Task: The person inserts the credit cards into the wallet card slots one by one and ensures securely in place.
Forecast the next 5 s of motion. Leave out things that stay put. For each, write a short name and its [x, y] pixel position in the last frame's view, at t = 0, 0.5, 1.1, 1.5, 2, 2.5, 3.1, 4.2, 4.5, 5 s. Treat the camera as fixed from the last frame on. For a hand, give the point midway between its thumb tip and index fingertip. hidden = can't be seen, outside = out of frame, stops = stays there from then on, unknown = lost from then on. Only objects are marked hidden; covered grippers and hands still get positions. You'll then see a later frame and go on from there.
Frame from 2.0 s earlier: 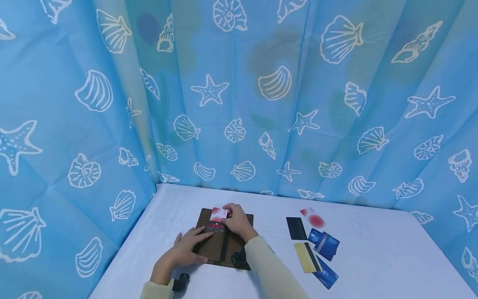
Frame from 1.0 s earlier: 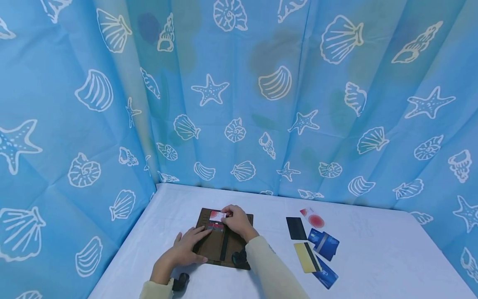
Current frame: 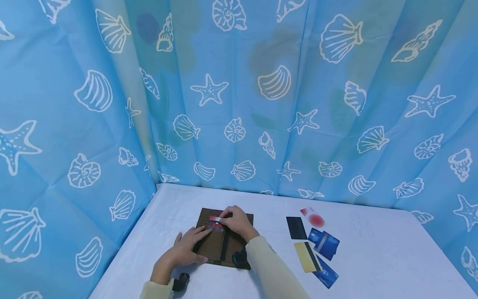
right hand: [224, 216] [224, 217] [224, 217] [224, 217] [225, 212] [245, 210] [273, 210] [302, 214] [312, 214] [315, 213]

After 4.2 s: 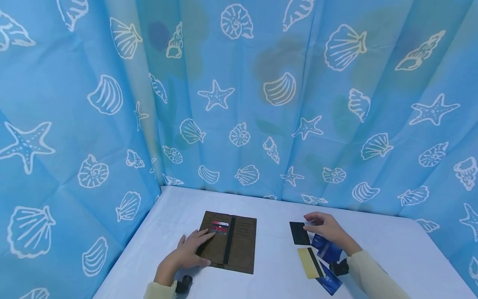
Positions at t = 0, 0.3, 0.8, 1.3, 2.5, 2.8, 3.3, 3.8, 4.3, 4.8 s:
white card with a red circle: [317, 222] [317, 222] [316, 221] [316, 222] [316, 214] [317, 213] [308, 214] [294, 211] [280, 210] [267, 208]
right hand: [305, 219] [315, 219] [319, 218] [319, 219] [320, 215] [321, 206] [313, 202] [298, 199] [287, 201] [274, 200]

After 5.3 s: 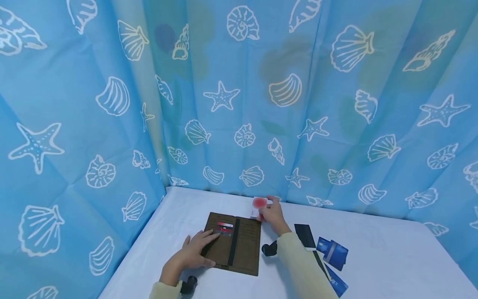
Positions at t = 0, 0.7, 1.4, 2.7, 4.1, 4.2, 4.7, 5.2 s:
white card with a red circle: [258, 208] [244, 209] [233, 213] [233, 211] [229, 214] stops
right hand: [266, 200] [251, 202] [242, 205] [243, 205] [238, 208] [238, 208] [237, 209] [235, 212]

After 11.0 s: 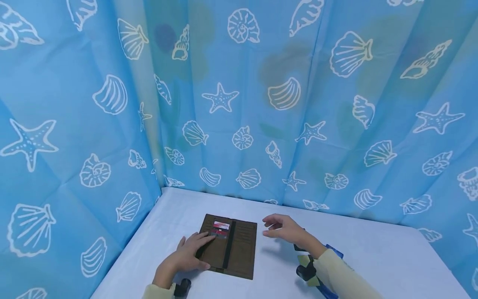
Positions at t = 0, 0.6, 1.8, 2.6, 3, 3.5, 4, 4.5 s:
gold card with a black stripe: [306, 264] [306, 264] [306, 264] [310, 270] [309, 270] [304, 272] [299, 261] [296, 248]
right hand: [265, 223] [294, 235] [311, 255] [305, 260] [303, 260] [301, 260] [294, 248] [299, 236]

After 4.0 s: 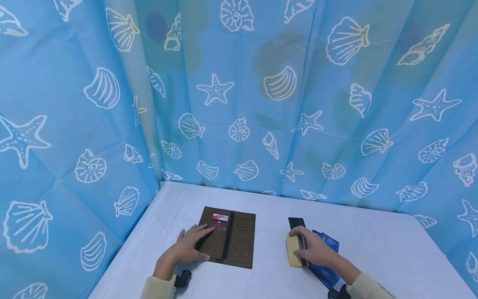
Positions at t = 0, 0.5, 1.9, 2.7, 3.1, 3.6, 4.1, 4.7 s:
gold card with a black stripe: [297, 251] [293, 238] [268, 222] [250, 217] [246, 216] [244, 221] stops
right hand: [292, 238] [296, 227] [271, 212] [256, 208] [253, 208] [250, 212] stops

